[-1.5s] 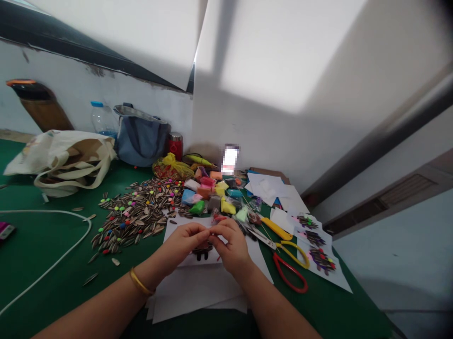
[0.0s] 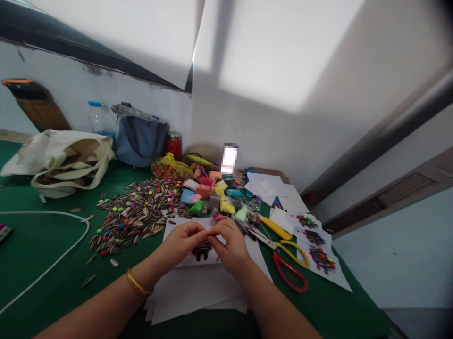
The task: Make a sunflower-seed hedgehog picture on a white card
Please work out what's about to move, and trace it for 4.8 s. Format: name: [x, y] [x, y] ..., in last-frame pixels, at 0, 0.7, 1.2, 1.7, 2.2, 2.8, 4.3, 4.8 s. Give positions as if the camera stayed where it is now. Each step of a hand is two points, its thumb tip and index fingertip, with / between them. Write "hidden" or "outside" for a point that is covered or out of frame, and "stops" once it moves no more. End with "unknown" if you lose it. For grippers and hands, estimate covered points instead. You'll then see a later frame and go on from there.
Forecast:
small red clay piece: [209, 234] [209, 237] [209, 231] [207, 234] [210, 231] [213, 230] [217, 225] [216, 228]
left hand: [212, 231]/[208, 240] [214, 236]/[208, 241] [210, 232]/[211, 230] [208, 232]/[204, 235] [207, 231]/[206, 226] [206, 229]/[206, 226] [196, 215]/[197, 213] [200, 212]/[200, 212]
right hand: [209, 236]/[207, 237] [214, 239]/[211, 241] [212, 236]/[212, 237] [207, 237]/[205, 236] [211, 234]/[209, 230] [213, 233]/[213, 232] [220, 226]/[218, 227] [218, 229]/[216, 230]

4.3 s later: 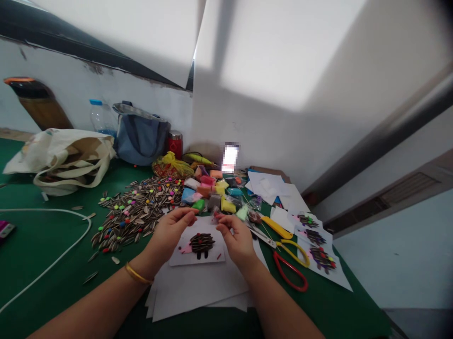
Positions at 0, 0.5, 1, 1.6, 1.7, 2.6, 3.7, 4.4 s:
small red clay piece: [217, 224] [217, 227] [216, 232] [209, 233] [208, 233] [207, 234] hidden hidden
left hand: [197, 213]/[197, 212] [201, 210]/[201, 211] [199, 218]/[201, 218] [200, 222]/[204, 229] [201, 224]/[203, 232] [202, 224]/[203, 233] [201, 222]/[204, 225] [196, 223]/[195, 225]
right hand: [220, 225]/[218, 225] [218, 228]/[217, 228] [219, 234]/[212, 233] [212, 236]/[208, 233] [212, 235]/[208, 232] [211, 235]/[209, 234] [214, 230]/[211, 229] [224, 223]/[222, 214]

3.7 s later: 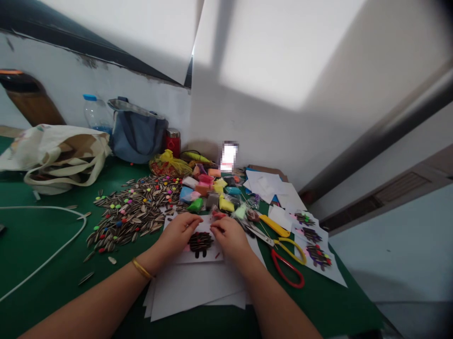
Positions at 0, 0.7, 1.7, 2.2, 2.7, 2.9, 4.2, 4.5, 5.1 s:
green clay in a plastic packet: [195, 204] [195, 204] [196, 204] [221, 213] [216, 222] [214, 224] [209, 228] stops
left hand: [199, 221]/[202, 224] [194, 222]/[193, 223] [201, 217]/[200, 209] [207, 233]/[219, 222] [206, 227]/[202, 228] [208, 228]/[204, 228] [203, 228]/[206, 226] [202, 227]/[202, 229] [201, 229]/[198, 235]
right hand: [213, 229]/[209, 227] [223, 222]/[220, 213] [221, 223]/[219, 213] [221, 223]/[218, 209] [213, 228]/[214, 216] [210, 229]/[211, 218] [209, 231]/[207, 223] stops

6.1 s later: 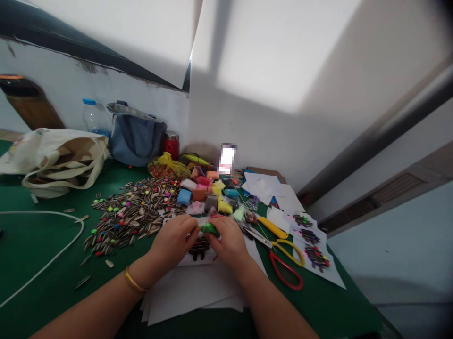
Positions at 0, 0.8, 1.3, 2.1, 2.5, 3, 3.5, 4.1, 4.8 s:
green clay in a plastic packet: [209, 229] [211, 225] [211, 221] stops
small green clay ball: hidden [192, 216] [194, 215] [203, 233] stops
left hand: [198, 227]/[194, 234] [195, 217]/[189, 216] [196, 218]/[192, 213] [205, 229]/[201, 235] [207, 232]/[204, 237] [208, 231]/[207, 240] [205, 227]/[207, 232] [204, 227]/[205, 238] [207, 231]/[206, 242]
right hand: [207, 234]/[206, 224] [213, 229]/[209, 219] [212, 228]/[213, 218] [204, 237]/[200, 229] [205, 238]/[199, 228] [206, 236]/[202, 233] [206, 242]/[199, 225] [207, 242]/[201, 227] [204, 240]/[202, 233]

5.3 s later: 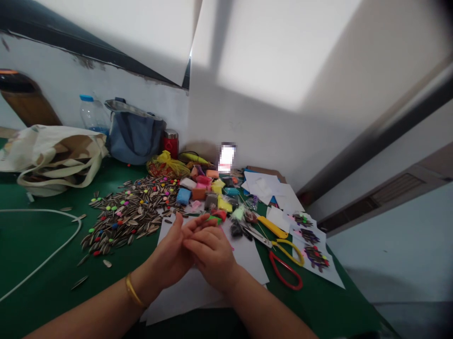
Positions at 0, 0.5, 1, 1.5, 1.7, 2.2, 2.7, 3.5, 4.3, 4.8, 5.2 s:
small green clay ball: hidden hidden hidden hidden hidden hidden hidden hidden hidden [178, 244] [189, 242]
left hand: [186, 213]/[210, 217] [173, 208]/[199, 206] [168, 206]/[198, 205] [164, 206]/[195, 204] [172, 207]/[198, 206] [168, 206]/[197, 204] [168, 206]/[197, 205] [170, 207]/[198, 206] [170, 207]/[197, 206] [171, 208]/[199, 207] [177, 210]/[202, 209]
right hand: [190, 249]/[181, 243] [172, 276]/[175, 234] [175, 276]/[177, 233] [172, 286]/[171, 245] [171, 287]/[174, 236] [174, 283]/[173, 241] [170, 292]/[168, 248] [173, 278]/[173, 242] [172, 285]/[168, 252] [187, 250]/[177, 235] [186, 245]/[182, 244]

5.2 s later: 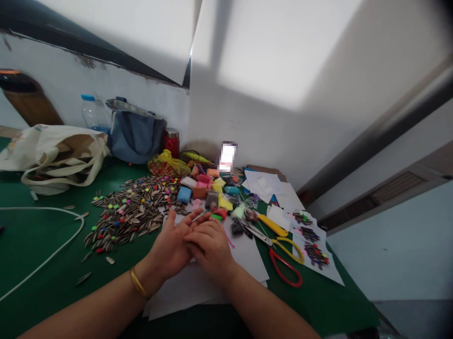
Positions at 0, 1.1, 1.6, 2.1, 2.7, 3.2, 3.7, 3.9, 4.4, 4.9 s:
green clay in a plastic packet: [216, 218] [216, 218] [216, 218] [216, 218] [216, 218] [207, 220] [203, 220] [206, 224] [206, 224] [202, 227]
small green clay ball: [190, 239] [210, 235] [209, 236] [209, 236] hidden hidden hidden hidden hidden hidden
left hand: [178, 208]/[202, 207] [198, 217]/[198, 222] [195, 219]/[194, 227] [194, 219]/[193, 225] [194, 218]/[193, 225] [195, 219]/[196, 221] [199, 220]/[199, 212] [203, 224]/[201, 216] [201, 226]/[204, 222] [201, 229]/[199, 233]
right hand: [187, 243]/[183, 241] [212, 237]/[208, 234] [209, 239]/[208, 237] [208, 240]/[207, 235] [209, 234]/[209, 230] [214, 226]/[213, 218] [214, 225]/[210, 211] [205, 233]/[208, 212] [210, 232]/[207, 217] [209, 234]/[206, 224]

